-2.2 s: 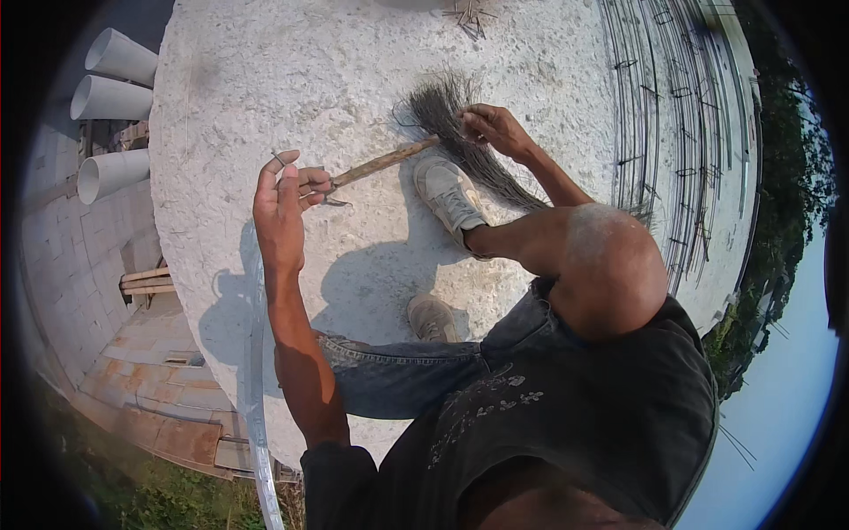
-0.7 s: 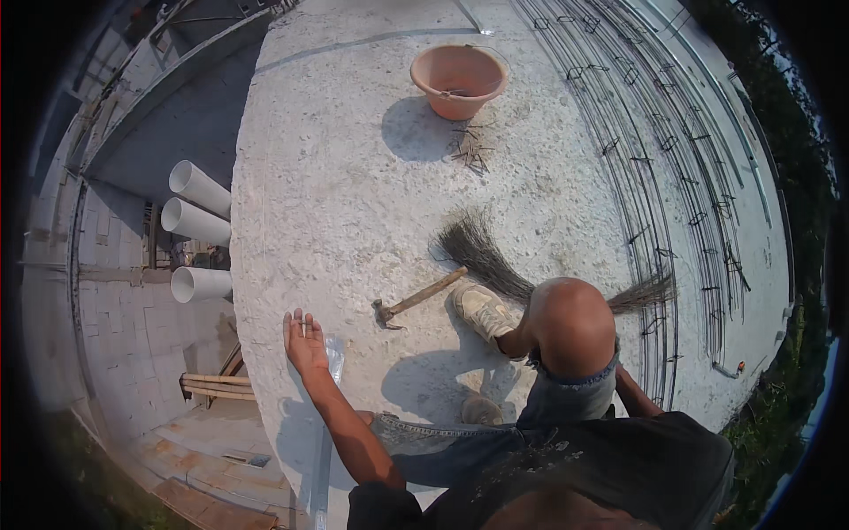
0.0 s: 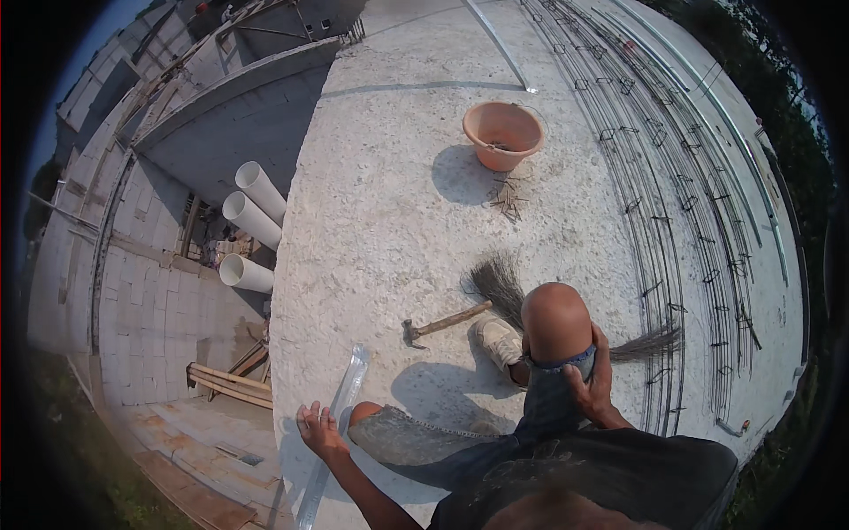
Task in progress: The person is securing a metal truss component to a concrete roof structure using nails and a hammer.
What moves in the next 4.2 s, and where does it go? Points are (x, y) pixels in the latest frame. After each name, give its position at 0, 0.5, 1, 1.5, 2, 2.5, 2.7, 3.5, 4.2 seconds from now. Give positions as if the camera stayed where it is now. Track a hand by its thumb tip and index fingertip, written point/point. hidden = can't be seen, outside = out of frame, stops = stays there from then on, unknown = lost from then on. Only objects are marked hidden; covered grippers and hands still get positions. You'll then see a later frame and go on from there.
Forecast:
left hand: (303, 410)/(300, 406) (355, 437)/(346, 429) (488, 469)/(483, 457) (411, 427)/(414, 421) (530, 207)/(525, 229) (525, 160)/(515, 169) (507, 2)/(506, 16) outside outside
right hand: (571, 366)/(592, 322) (583, 355)/(601, 310) (604, 404)/(607, 391) (706, 366)/(707, 360) (719, 149)/(711, 150) (673, 99)/(666, 91) (682, 93)/(676, 99) (593, 1)/(592, 3) outside

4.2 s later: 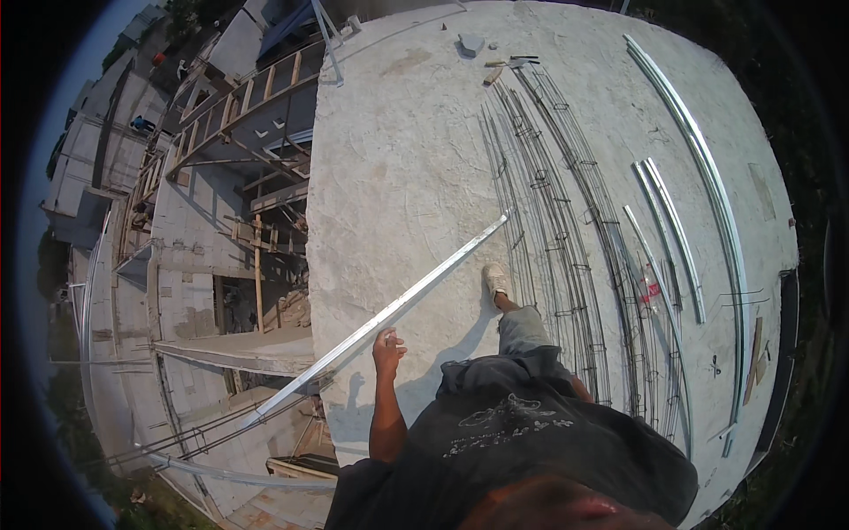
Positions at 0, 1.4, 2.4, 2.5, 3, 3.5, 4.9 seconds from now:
metal nail: hidden hidden hidden hidden (332, 147) (367, 166) hidden
left hand: (395, 338)/(395, 332) (389, 118)/(388, 126) (440, 91)/(441, 100) (414, 98)/(413, 103) (332, 143)/(330, 148) (363, 163)/(364, 169) (463, 170)/(465, 175)
right hand: (556, 387)/(558, 380) (477, 99)/(478, 100) (453, 54)/(447, 55) (452, 54)/(447, 57) (452, 91)/(454, 92) (431, 99)/(433, 99) (449, 95)/(449, 94)

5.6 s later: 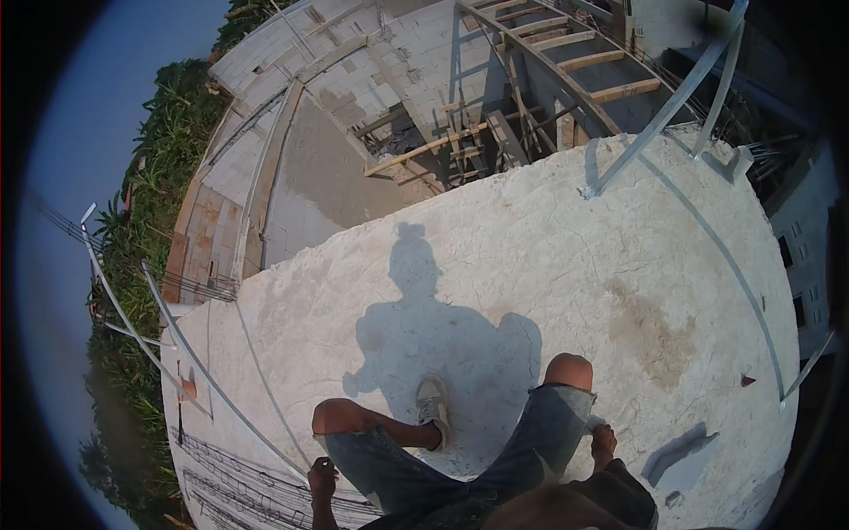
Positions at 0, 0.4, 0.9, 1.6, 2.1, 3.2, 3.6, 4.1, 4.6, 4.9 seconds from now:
metal nail: hidden hidden (434, 361) (421, 372) (455, 369) (448, 367) (452, 362) (458, 365) (447, 364) (455, 365)
thin piece of tie wire: hidden hidden (468, 332) (439, 368) (466, 370) (459, 366) (463, 360) (468, 369) (454, 366) (454, 366)
left hand: (333, 461)/(334, 462) (266, 416)/(270, 413) (426, 367)/(434, 357) (412, 376)/(421, 358) (447, 377)/(458, 364) (443, 371)/(453, 366) (446, 367)/(454, 362) (454, 367)/(451, 361) (444, 362)/(445, 355) (449, 370)/(451, 364)
right hand: (597, 430)/(599, 430) (610, 376)/(612, 372) (500, 347)/(502, 340) (449, 372)/(449, 363) (472, 375)/(471, 368) (460, 371)/(462, 367) (463, 366)/(465, 362) (477, 376)/(477, 370) (465, 373)/(463, 370) (467, 358)/(466, 350)

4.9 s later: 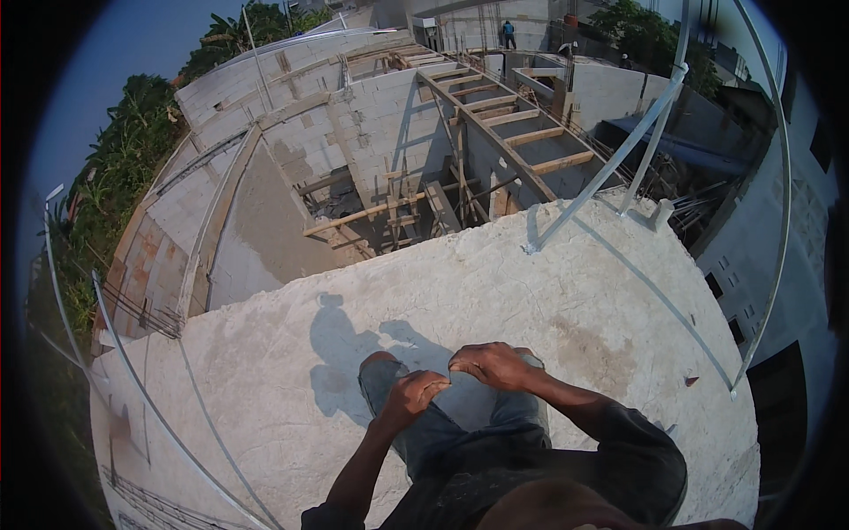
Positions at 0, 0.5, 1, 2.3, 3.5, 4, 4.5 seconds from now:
metal nail: (447, 380) (446, 381) (442, 380) (439, 381) (432, 365) (437, 364) (430, 390)
left hand: (442, 385)/(443, 380) (438, 384)/(438, 379) (434, 376)/(433, 375) (434, 382)/(432, 379) (426, 368)/(426, 364) (432, 372)/(432, 363) (428, 390)/(430, 391)
right hand: (459, 372)/(455, 367) (457, 375)/(458, 370) (459, 382)/(458, 375) (452, 378)/(451, 374) (439, 361)/(433, 363) (443, 363)/(436, 371) (441, 386)/(434, 381)

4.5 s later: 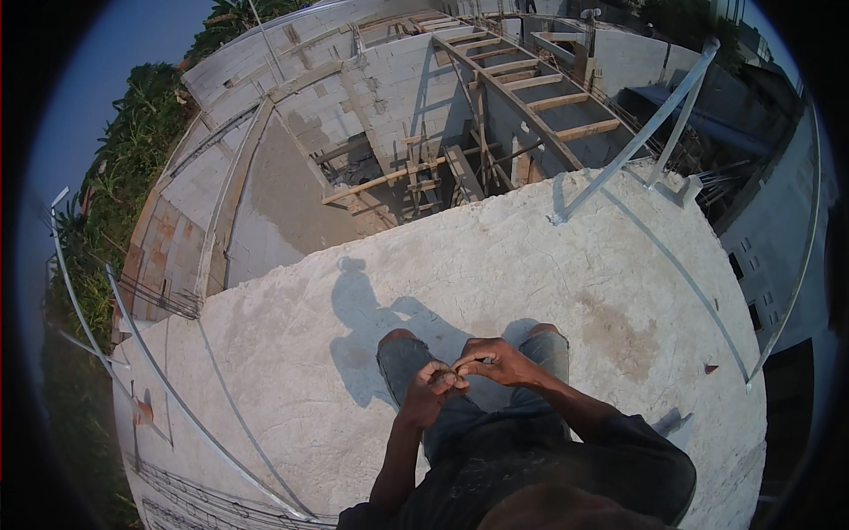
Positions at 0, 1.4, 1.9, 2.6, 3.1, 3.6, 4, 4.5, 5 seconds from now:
metal nail: (451, 372) (435, 382) (435, 381) (446, 380) (455, 383) (463, 386) (458, 371) stops
left hand: (449, 372)/(451, 372) (437, 385)/(438, 378) (438, 382)/(435, 377) (447, 381)/(450, 383) (473, 415)/(476, 409) (454, 383)/(460, 387) (452, 367)/(458, 370) (454, 372)/(464, 384) (458, 372)/(468, 383)
right hand: (462, 369)/(456, 363) (448, 385)/(445, 380) (455, 378)/(448, 376) (468, 379)/(462, 379) (485, 405)/(479, 404) (463, 389)/(465, 384) (463, 358)/(460, 362) (466, 375)/(466, 373) (471, 375)/(464, 372)

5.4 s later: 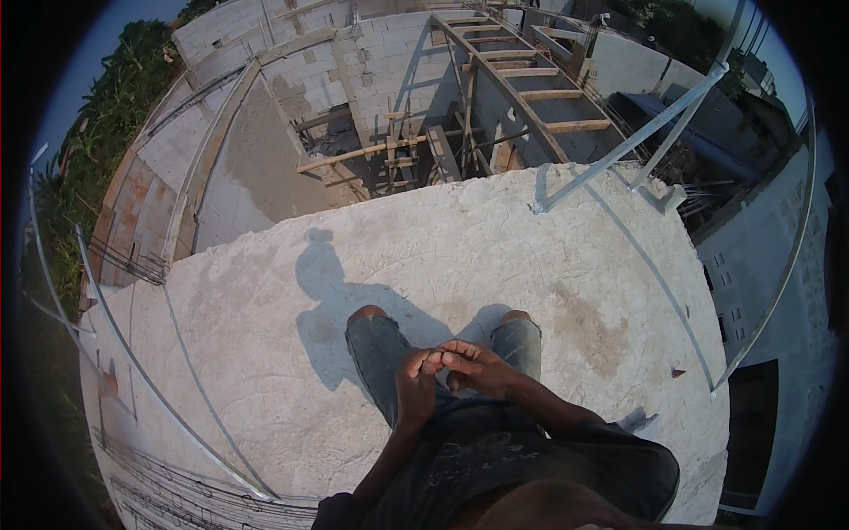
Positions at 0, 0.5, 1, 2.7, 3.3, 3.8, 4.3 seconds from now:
metal nail: (434, 355) (435, 339) (434, 343) (444, 337) (437, 322) hidden hidden
left hand: (434, 355)/(438, 354) (436, 343)/(439, 333) (438, 347)/(438, 336) (430, 345)/(433, 333) (425, 335)/(429, 321) (421, 338)/(422, 332) (434, 333)/(434, 328)
right hand: (446, 356)/(437, 356) (453, 338)/(450, 331) (451, 345)/(444, 331) (446, 343)/(448, 328) (436, 337)/(445, 319) (436, 334)/(443, 325) (443, 328)/(444, 320)

